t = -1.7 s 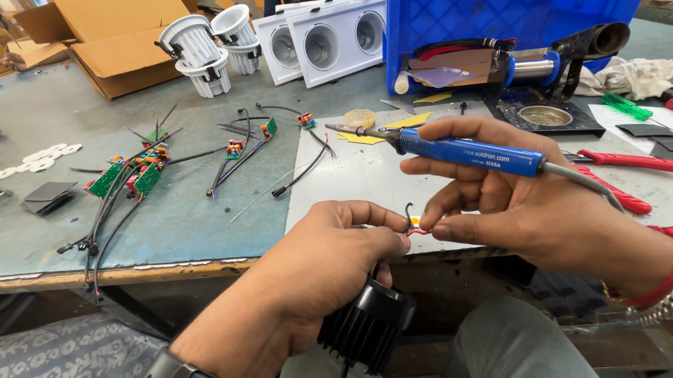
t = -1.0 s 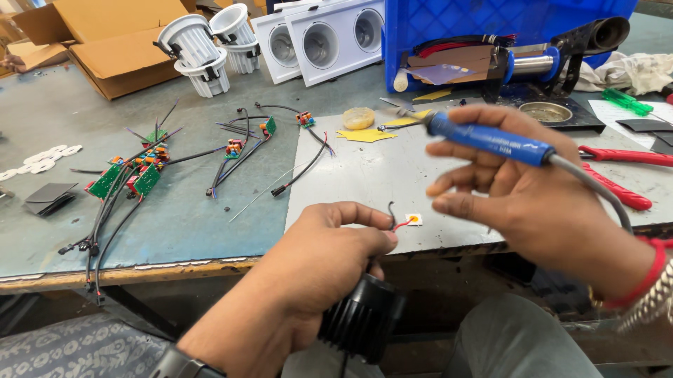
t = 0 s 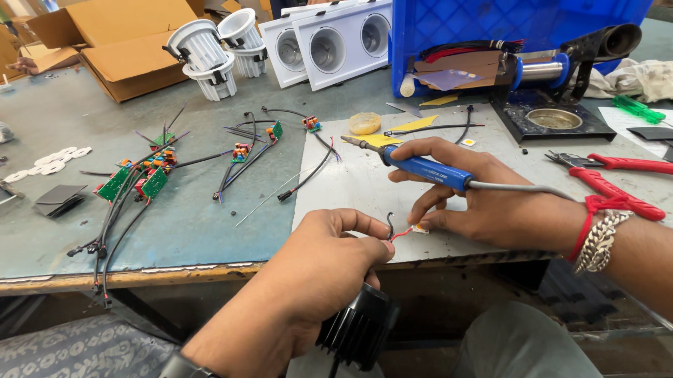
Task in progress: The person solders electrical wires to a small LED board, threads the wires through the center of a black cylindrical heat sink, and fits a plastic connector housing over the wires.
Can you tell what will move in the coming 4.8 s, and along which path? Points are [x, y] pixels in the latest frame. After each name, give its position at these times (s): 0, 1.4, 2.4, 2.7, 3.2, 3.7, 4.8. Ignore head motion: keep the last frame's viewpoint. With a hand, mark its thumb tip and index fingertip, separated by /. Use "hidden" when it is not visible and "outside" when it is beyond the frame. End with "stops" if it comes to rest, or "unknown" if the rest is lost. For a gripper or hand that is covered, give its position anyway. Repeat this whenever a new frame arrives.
blue soldering iron: [426, 168] [580, 134] [645, 49] [629, 50] [615, 45] [626, 29] [663, 3]
black cylindrical heat sink: [355, 325] [460, 132] [273, 193] [275, 203] stops
black cable with red and black leads: [391, 237] [463, 180] [504, 105] [490, 107] [471, 117] [474, 92] [557, 55]
black notched plastic disc: hidden hidden [562, 200] [547, 199] [512, 191] [523, 180] [580, 163]
left hand: [394, 246]/[393, 243] [467, 62]/[338, 48] [312, 196]/[224, 134] [304, 179]/[228, 140] [460, 84]/[402, 71] [446, 38]/[375, 41] outside
right hand: [424, 225]/[395, 158] [470, 201]/[546, 93] [532, 148]/[638, 16] [516, 150]/[621, 15] [477, 140]/[565, 9] [483, 131]/[521, 59] [570, 102]/[591, 51]

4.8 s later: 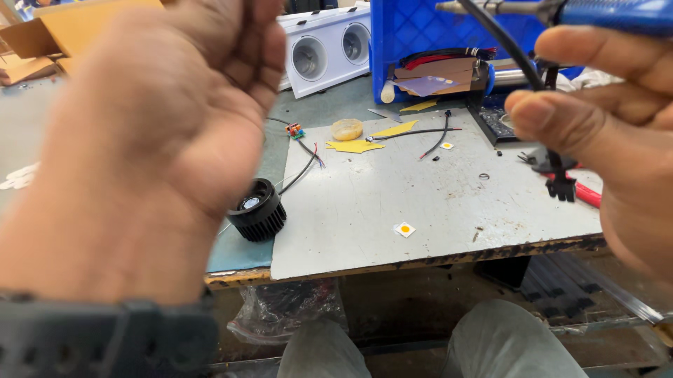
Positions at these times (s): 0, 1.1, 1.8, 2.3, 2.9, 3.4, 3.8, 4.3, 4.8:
blue soldering iron: [615, 13] [592, 9] [594, 16] outside hidden hidden hidden hidden hidden
black cable with red and black leads: [520, 61] [506, 85] [494, 18] [466, 65] [445, 72] [477, 96] [489, 62] [477, 60] [436, 69]
black notched plastic disc: [549, 163] [498, 116] [495, 56] [493, 7] [496, 2] outside outside hidden hidden
small black plastic grommet: hidden [448, 114] [421, 42] [419, 47] [363, 101] [385, 92] [407, 83] [434, 72] [396, 85]
left hand: outside [459, 110]/[440, 100] [438, 42]/[405, 17] [441, 40]/[409, 19] [379, 101]/[352, 82] [434, 91]/[414, 68] [474, 30]/[455, 9] [455, 70]/[425, 40] [417, 84]/[386, 55]
right hand: [536, 105]/[555, 57] [538, 1]/[537, 16] [484, 41]/[479, 26] [526, 23]/outside outside unknown

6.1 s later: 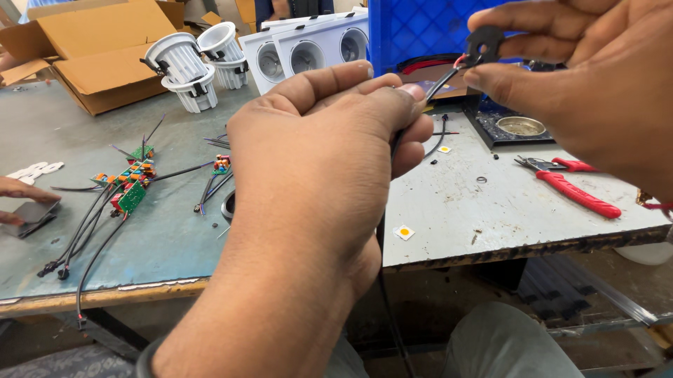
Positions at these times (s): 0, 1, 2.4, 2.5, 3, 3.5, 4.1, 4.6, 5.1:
blue soldering iron: hidden [603, 2] [538, 16] [538, 19] [533, 28] [542, 22] [548, 18] [542, 39] [529, 67]
black cable with red and black leads: [383, 242] [375, 235] [386, 244] [388, 247] [384, 248] [382, 261] [397, 240] [392, 243] [414, 182]
black notched plastic disc: [485, 44] [468, 76] [458, 95] [457, 98] [456, 105] [454, 105] [459, 96] [456, 111] [447, 134]
left hand: [407, 85]/[378, 74] [412, 93]/[391, 72] [417, 85]/[395, 69] [419, 88]/[396, 72] [412, 96]/[388, 80] [431, 75]/[409, 55] [426, 110]/[409, 100] [420, 137]/[407, 127] [436, 137]/[414, 130]
right hand: [486, 68]/[519, 47] [469, 114]/[471, 33] [456, 139]/[456, 55] [455, 143]/[457, 58] [450, 146]/[455, 59] [449, 147]/[460, 59] [457, 136]/[465, 47] [456, 139]/[476, 31] [447, 154]/[476, 46]

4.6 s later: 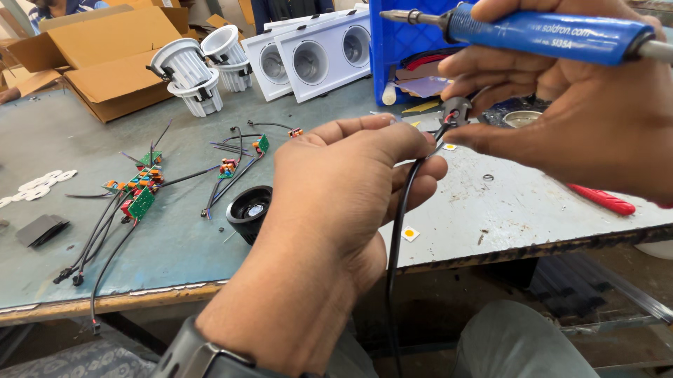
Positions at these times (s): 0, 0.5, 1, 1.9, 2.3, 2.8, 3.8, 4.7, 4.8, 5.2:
blue soldering iron: [542, 35] [528, 64] [531, 55] [551, 48] [540, 64] [535, 85] [535, 81] [529, 87] [529, 85] [520, 95]
black cable with red and black leads: [394, 247] [416, 184] [415, 190] [417, 244] [411, 240] [393, 245] [358, 324] [411, 189] [411, 189] [415, 183]
black notched plastic disc: [455, 111] [446, 135] [448, 129] [452, 127] [453, 136] [453, 155] [454, 152] [443, 158] [440, 157] [434, 166]
left hand: [419, 139]/[406, 129] [437, 138]/[414, 131] [430, 135]/[425, 141] [432, 142]/[428, 150] [428, 142]/[425, 151] [439, 158]/[440, 163] [430, 149]/[413, 149] [409, 155]/[389, 154] [409, 154]/[393, 151] [406, 159]/[389, 153]
right hand: [457, 140]/[473, 29] [448, 155]/[473, 45] [452, 152]/[469, 36] [454, 148]/[488, 27] [458, 161]/[484, 40] [461, 177]/[475, 64] [458, 178]/[478, 67] [447, 179]/[472, 66] [446, 181]/[467, 66] [441, 190]/[461, 75]

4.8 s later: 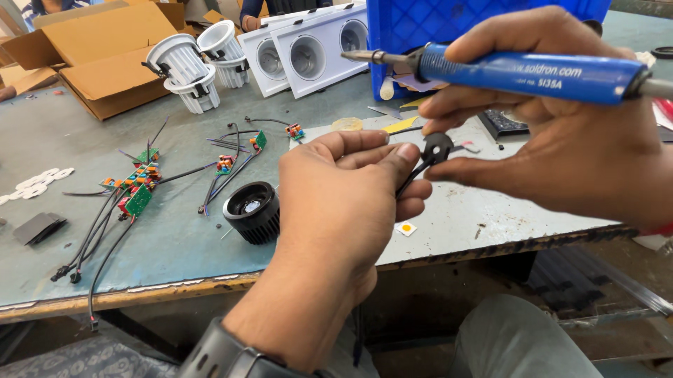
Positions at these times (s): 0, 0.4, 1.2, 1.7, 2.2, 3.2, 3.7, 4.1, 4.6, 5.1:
blue soldering iron: [526, 73] [517, 84] outside outside [550, 43] [542, 37] [546, 31] [549, 35] [546, 46] [557, 54]
black cable with red and black leads: [408, 182] [412, 176] [462, 96] [491, 184] [488, 181] [453, 112] [456, 109] [460, 119] [458, 131] [464, 137]
black notched plastic disc: [436, 148] [430, 158] [448, 118] [500, 227] [498, 219] hidden hidden hidden [583, 124] [593, 129]
left hand: [406, 146]/[390, 144] [403, 151]/[386, 146] [425, 127]/[402, 116] [303, 99]/[342, 101] [315, 104]/[338, 114] [348, 94]/[366, 101] [371, 103]/[364, 98] [337, 116]/[344, 113] [376, 132]/[387, 152] [378, 133]/[393, 153]
right hand: [443, 173]/[463, 55] [438, 182]/[457, 65] [488, 72]/[490, 67] [506, 117]/[548, 150] [490, 123]/[527, 36] [480, 112]/[491, 54] [487, 110]/[497, 53] [490, 113]/[504, 38] [485, 123]/[503, 45] [496, 133]/[514, 53]

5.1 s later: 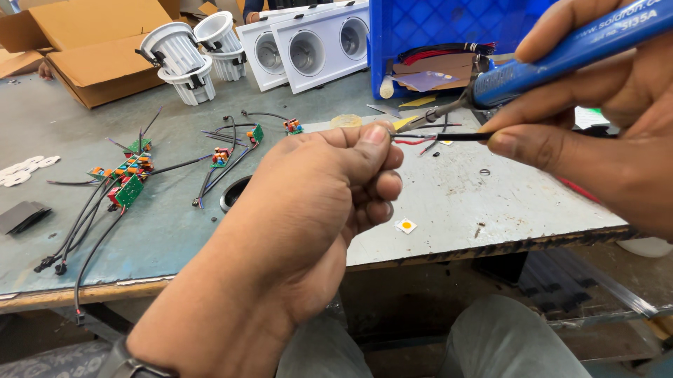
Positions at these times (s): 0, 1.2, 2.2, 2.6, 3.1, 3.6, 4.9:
blue soldering iron: [563, 57] [569, 40] [577, 4] [564, 8] [550, 12] [558, 9] [569, 13]
black cable with red and black leads: [468, 136] [486, 120] [536, 161] [546, 158] [549, 158] [557, 155] [546, 166]
black notched plastic disc: [595, 132] [557, 183] hidden hidden hidden hidden hidden
small black plastic grommet: hidden hidden hidden [408, 105] [427, 101] hidden hidden
left hand: [382, 129]/[396, 150] [414, 108]/[414, 127] [433, 93]/[436, 109] [380, 93]/[410, 111] [398, 91]/[416, 99] [427, 92]/[439, 92] [482, 98]/[422, 72]
right hand: [499, 133]/[520, 55] [528, 116]/[535, 49] [507, 87]/[508, 89] [512, 77]/[514, 75] [501, 83]/[505, 87] [507, 84]/[516, 78] [509, 96]/[500, 93]

